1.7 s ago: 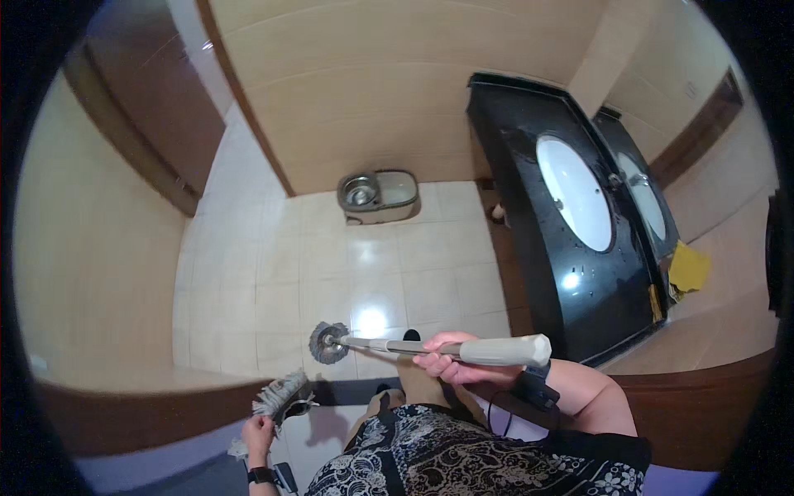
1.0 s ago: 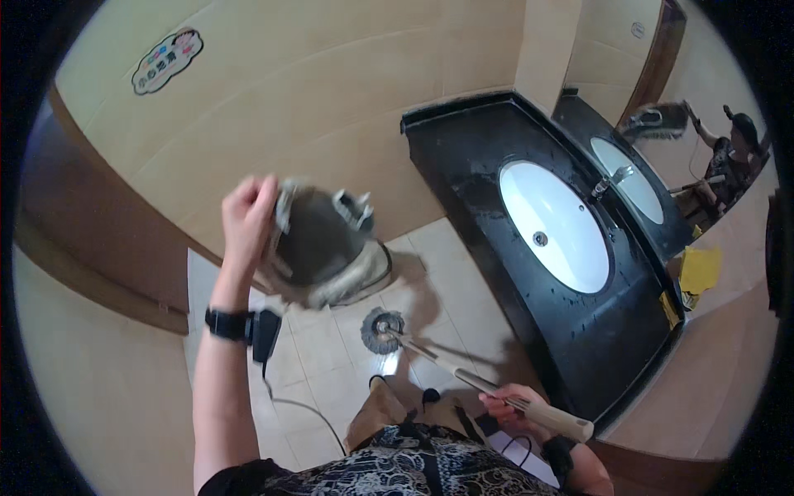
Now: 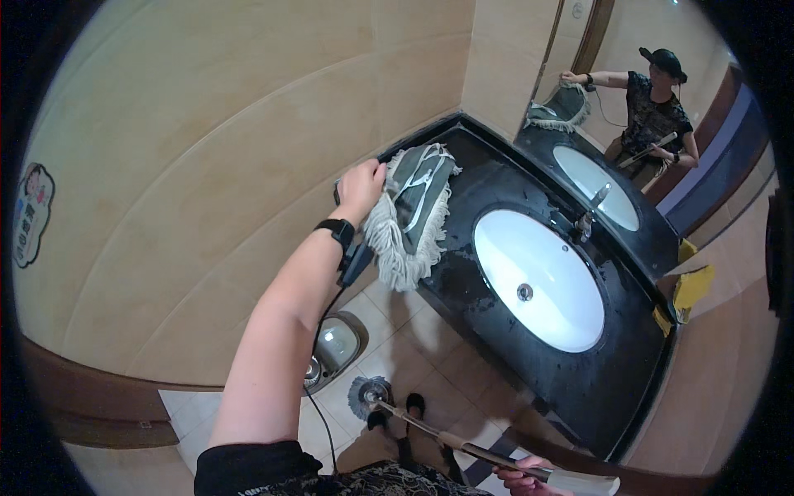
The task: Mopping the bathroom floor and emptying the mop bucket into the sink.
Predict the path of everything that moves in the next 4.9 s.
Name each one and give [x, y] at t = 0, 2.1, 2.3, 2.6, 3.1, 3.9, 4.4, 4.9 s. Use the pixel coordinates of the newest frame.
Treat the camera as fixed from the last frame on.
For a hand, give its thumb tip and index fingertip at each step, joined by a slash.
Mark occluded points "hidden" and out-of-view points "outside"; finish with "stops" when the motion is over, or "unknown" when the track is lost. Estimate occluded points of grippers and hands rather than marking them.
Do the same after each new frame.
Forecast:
spin mop with metal handle: [440, 436] [252, 481] [217, 487] [259, 441] [235, 411] [242, 413] [239, 396] [261, 373]
gray fringed flat mop pad: [409, 213] [418, 188] stops
right hand: [517, 462]/[518, 472] [259, 458]/[257, 462] [258, 434]/[255, 438] [289, 393]/[296, 403] [255, 412]/[256, 417] [270, 406]/[270, 409] [276, 386]/[276, 391] [294, 366]/[297, 368]

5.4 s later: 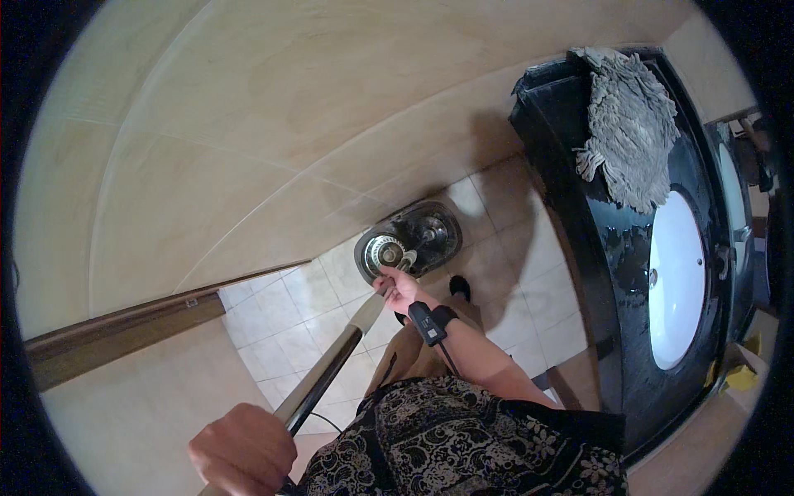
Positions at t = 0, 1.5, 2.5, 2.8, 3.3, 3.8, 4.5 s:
spin mop with metal handle: [371, 310] [358, 339] [387, 274] [395, 272] [398, 284] [365, 323] [385, 277]
left hand: outside outside/[276, 488] outside/[230, 493] [286, 481]/[271, 450] [354, 438]/[338, 423] outside [329, 399]/[312, 403]
right hand: [384, 266]/[390, 275] [382, 281]/[387, 287] [389, 261]/[391, 265] [397, 261]/[400, 266] [402, 262]/[402, 268] [375, 287]/[380, 296] [389, 266]/[392, 273]

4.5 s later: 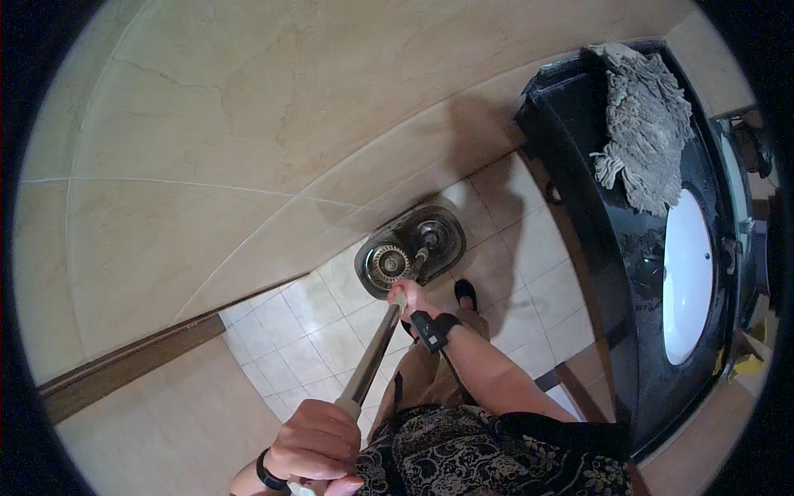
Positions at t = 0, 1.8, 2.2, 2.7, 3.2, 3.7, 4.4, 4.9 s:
spin mop with metal handle: [397, 305] [333, 419] [338, 413] [360, 367] [372, 326] [386, 311] [390, 361] [402, 313]
right hand: [394, 282]/[398, 289] [349, 355]/[339, 362] [352, 344]/[355, 351] [374, 306]/[378, 315] [380, 288]/[386, 293] [389, 283]/[395, 288] [389, 302]/[397, 307] [398, 280]/[405, 285]

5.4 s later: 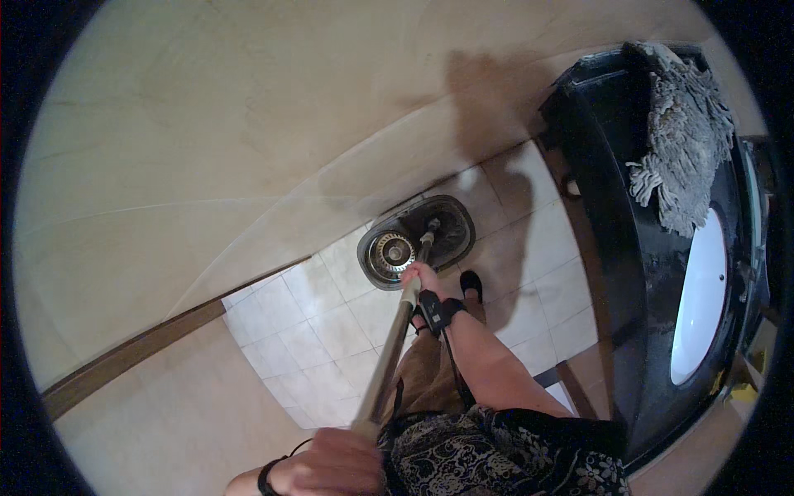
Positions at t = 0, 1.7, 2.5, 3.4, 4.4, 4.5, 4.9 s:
spin mop with metal handle: [411, 290] [326, 437] [372, 371] [364, 379] [381, 347] [381, 346] [389, 333]
right hand: [406, 267]/[414, 272] [343, 364]/[345, 373] [386, 306]/[394, 314] [372, 319]/[382, 328] [388, 294]/[394, 304] [388, 294]/[394, 304] [392, 289]/[399, 294]

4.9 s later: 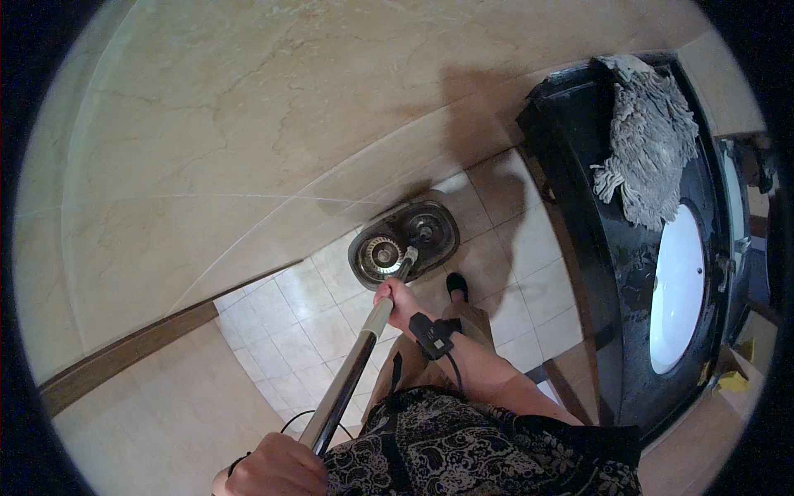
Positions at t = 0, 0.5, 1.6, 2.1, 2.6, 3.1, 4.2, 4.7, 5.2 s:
spin mop with metal handle: [380, 314] [388, 303] [403, 334] [400, 292] [398, 279] [369, 348] [330, 437] [286, 453] [282, 449]
left hand: outside outside/[342, 484] outside outside/[348, 492] [390, 443]/[365, 443] outside unknown
right hand: [381, 284]/[388, 288] [390, 276]/[396, 283] [400, 288]/[405, 293] [402, 272]/[403, 280] [404, 262]/[405, 270] [383, 301]/[389, 308] [355, 348]/[359, 356] [288, 435]/[285, 445] [298, 377]/[293, 387]

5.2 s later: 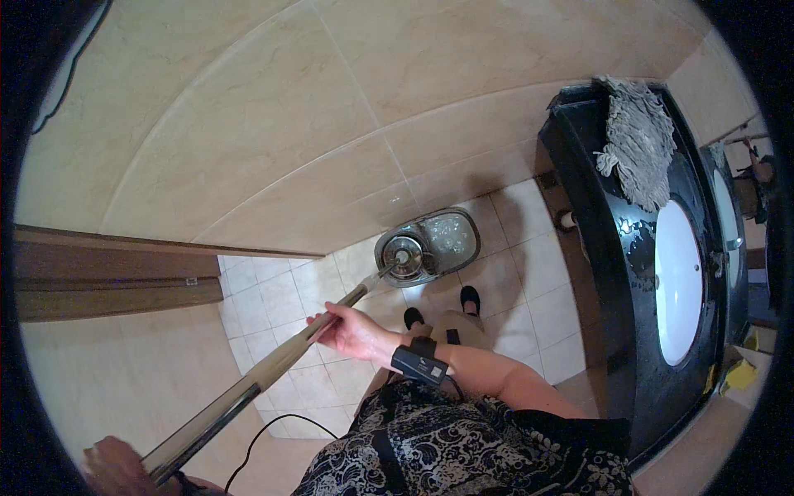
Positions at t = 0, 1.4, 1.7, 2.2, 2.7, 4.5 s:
spin mop with metal handle: [308, 337] [307, 290] [298, 316] [315, 305] [322, 316] [317, 291]
right hand: [327, 305]/[318, 315] [338, 284]/[339, 289] [332, 297]/[332, 305] [340, 288]/[342, 292] [348, 287]/[354, 294] [342, 285]/[343, 291]

